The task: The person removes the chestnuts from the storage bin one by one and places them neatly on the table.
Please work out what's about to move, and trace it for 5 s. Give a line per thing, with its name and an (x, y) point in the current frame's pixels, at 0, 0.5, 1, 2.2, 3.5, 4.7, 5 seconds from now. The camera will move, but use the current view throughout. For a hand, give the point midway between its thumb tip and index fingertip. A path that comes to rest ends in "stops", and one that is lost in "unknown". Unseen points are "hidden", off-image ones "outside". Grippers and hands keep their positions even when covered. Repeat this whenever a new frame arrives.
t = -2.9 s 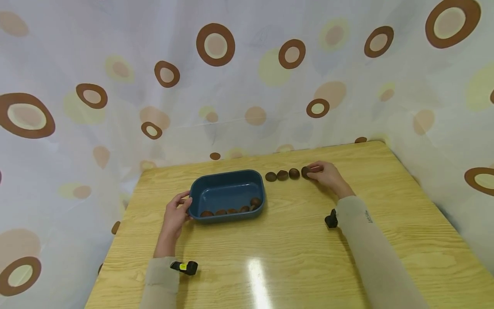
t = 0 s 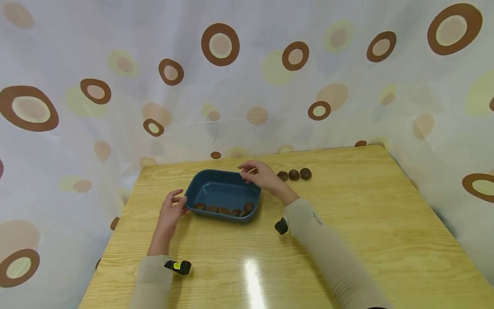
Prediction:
brown chestnut: (200, 207) (200, 207) (200, 207) (206, 196) (217, 186) (239, 180) (253, 174)
left hand: (193, 192) (196, 195) (202, 194) (208, 194) stops
right hand: (246, 170) (226, 185) (220, 189) (214, 195) (222, 187) (239, 179) (253, 171)

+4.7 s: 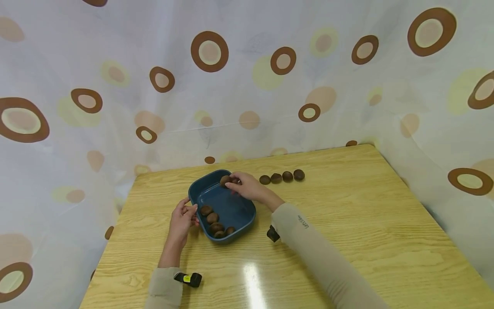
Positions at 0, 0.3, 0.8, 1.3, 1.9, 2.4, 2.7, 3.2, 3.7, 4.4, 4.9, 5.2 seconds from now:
brown chestnut: (226, 181) (240, 175) (281, 160) (308, 163) (313, 172) (311, 175) stops
right hand: (233, 182) (247, 174) (285, 160) (311, 163) (317, 171) (315, 177) (314, 176) (315, 172) (314, 172) (295, 159) (254, 169) (231, 179)

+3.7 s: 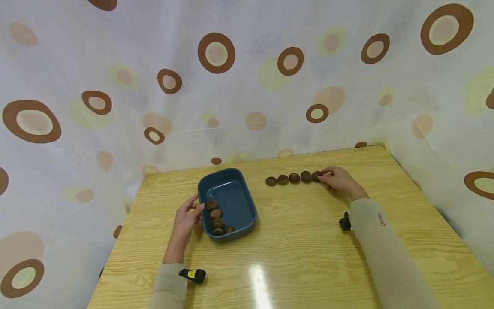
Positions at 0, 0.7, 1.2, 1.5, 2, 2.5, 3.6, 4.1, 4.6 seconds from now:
brown chestnut: (211, 205) (211, 205) (211, 205) (211, 205) (211, 205) (220, 197) (220, 200) (221, 198) (227, 190)
right hand: (322, 174) (302, 161) (260, 170) (237, 181) (227, 189) (223, 195) (223, 200) (223, 197) (229, 189)

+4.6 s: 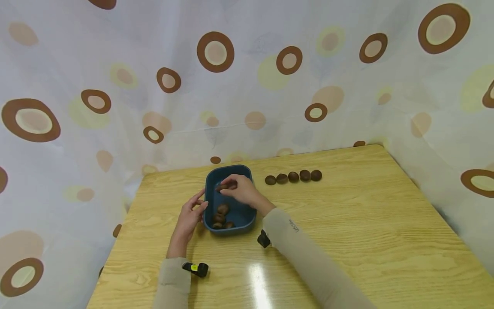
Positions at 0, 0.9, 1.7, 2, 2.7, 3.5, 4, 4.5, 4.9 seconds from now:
brown chestnut: (226, 185) (267, 178) (272, 189) stops
right hand: (228, 187) (272, 176) (277, 186) (276, 187) (277, 187) (277, 187) (274, 178) (250, 182) (228, 190)

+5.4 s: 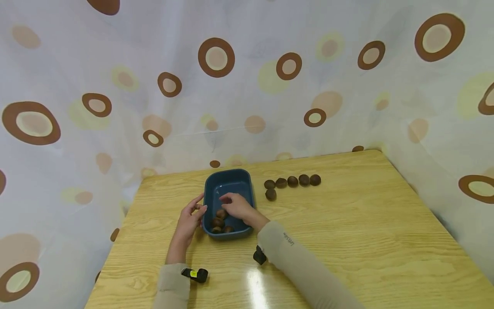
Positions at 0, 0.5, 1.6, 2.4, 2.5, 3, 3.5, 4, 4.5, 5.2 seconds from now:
brown chestnut: (222, 214) (222, 213) (223, 214) (221, 205) (220, 204) (226, 197) (247, 189) (271, 183) (284, 183) (283, 191)
right hand: (227, 201) (226, 210) (228, 214) (224, 205) (224, 204) (230, 196) (250, 189) (274, 181) (286, 182) (286, 190)

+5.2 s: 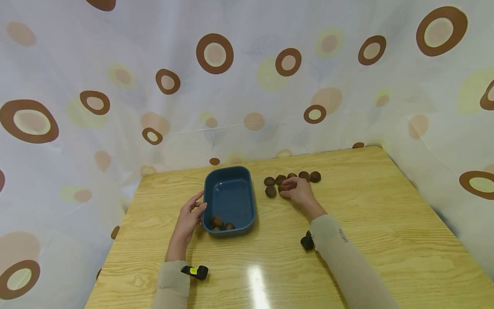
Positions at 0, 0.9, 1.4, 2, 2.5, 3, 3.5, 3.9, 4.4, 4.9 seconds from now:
right hand: (286, 187) (285, 189) (285, 188) (277, 177) (242, 189) (223, 203) (220, 210) (220, 216) (221, 219) (222, 220)

